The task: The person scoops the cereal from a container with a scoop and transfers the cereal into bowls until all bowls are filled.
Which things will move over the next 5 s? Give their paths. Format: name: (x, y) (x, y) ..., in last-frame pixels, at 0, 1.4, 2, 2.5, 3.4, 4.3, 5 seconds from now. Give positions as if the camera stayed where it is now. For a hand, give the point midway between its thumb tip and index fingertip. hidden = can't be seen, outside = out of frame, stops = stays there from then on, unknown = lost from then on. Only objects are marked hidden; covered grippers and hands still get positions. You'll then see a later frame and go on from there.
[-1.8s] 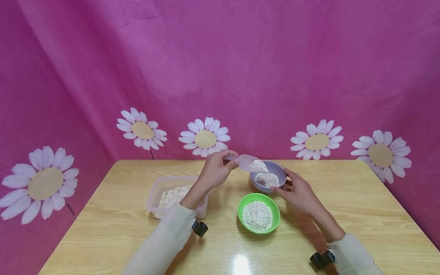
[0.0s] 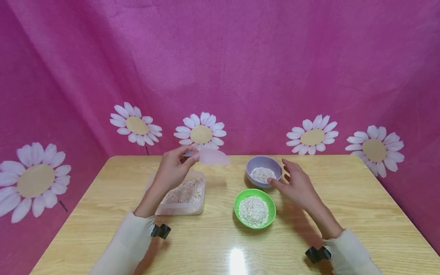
translucent plastic scoop: (209, 157) (156, 180) (161, 184) (181, 188) (178, 186) (165, 172) (202, 160)
left hand: (202, 154) (153, 176) (162, 180) (179, 183) (173, 181) (159, 169) (195, 157)
right hand: (275, 168) (212, 187) (202, 188) (201, 188) (206, 186) (250, 174) (278, 171)

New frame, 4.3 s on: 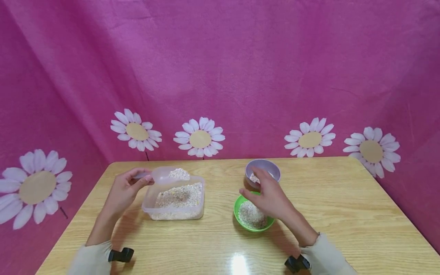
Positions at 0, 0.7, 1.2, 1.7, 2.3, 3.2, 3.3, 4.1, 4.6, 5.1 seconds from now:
translucent plastic scoop: (164, 176) (202, 163) (229, 157) (241, 161) (246, 167) (237, 156) (234, 157) (173, 175) (159, 181) (157, 183)
left hand: (158, 174) (194, 161) (222, 154) (236, 158) (242, 160) (233, 151) (228, 152) (169, 171) (155, 177) (156, 177)
right hand: (248, 177) (277, 173) (276, 173) (274, 175) (274, 175) (274, 175) (275, 174) (251, 183) (225, 188) (210, 192)

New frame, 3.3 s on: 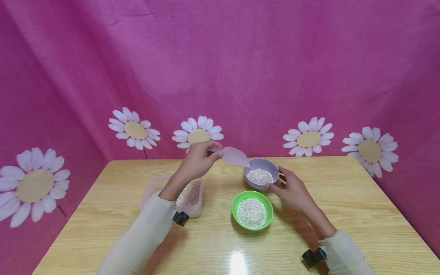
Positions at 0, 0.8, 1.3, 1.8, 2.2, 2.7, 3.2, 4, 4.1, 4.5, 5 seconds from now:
translucent plastic scoop: (232, 156) (171, 173) (157, 180) (155, 182) (156, 184) (172, 186) (180, 187) (178, 187) (177, 187) (167, 182) (163, 178)
left hand: (226, 151) (167, 170) (153, 175) (154, 176) (156, 178) (168, 182) (179, 183) (176, 183) (174, 183) (165, 178) (159, 174)
right hand: (273, 173) (249, 182) (223, 187) (208, 191) (201, 191) (200, 191) (199, 192) (203, 190) (204, 189) (209, 184) (219, 179)

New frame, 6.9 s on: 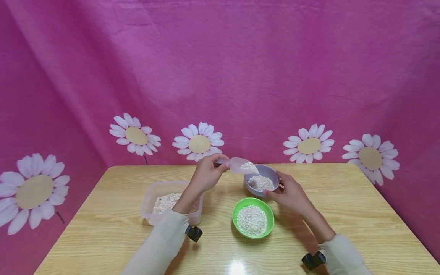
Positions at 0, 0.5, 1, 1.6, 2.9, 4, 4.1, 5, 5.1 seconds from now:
translucent plastic scoop: (238, 166) (244, 166) (247, 161) (238, 161) (172, 182) (156, 199) (159, 201) (180, 203) (180, 203)
left hand: (232, 162) (241, 162) (244, 157) (234, 157) (168, 179) (156, 192) (159, 194) (178, 199) (178, 198)
right hand: (270, 179) (270, 180) (270, 180) (271, 180) (228, 188) (200, 199) stops

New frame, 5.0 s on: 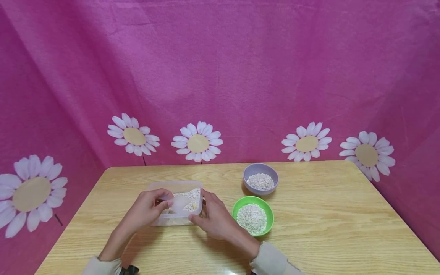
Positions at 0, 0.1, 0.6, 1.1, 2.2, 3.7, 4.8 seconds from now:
translucent plastic scoop: (179, 203) (179, 203) (178, 203) (166, 196) (195, 173) (241, 167) (243, 161)
left hand: (178, 199) (178, 198) (176, 198) (162, 192) (189, 171) (235, 162) (240, 156)
right hand: (198, 199) (198, 198) (200, 198) (204, 195) (244, 177) (270, 179) (270, 179)

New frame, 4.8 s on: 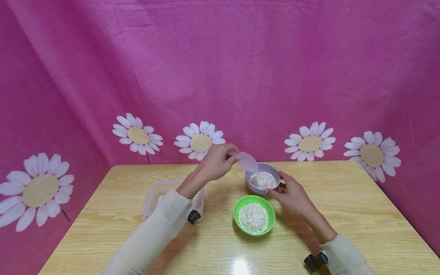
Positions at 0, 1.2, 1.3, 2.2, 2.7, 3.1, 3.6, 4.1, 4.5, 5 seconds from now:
translucent plastic scoop: (245, 160) (175, 181) (169, 183) (153, 192) (158, 197) (174, 199) (182, 196) (180, 194) (167, 188) (166, 184)
left hand: (241, 155) (169, 177) (165, 179) (151, 187) (157, 191) (170, 195) (179, 193) (176, 191) (165, 187) (163, 184)
right hand: (272, 178) (239, 181) (232, 183) (203, 195) (201, 196) (201, 196) (200, 197) (201, 196) (203, 194) (209, 190)

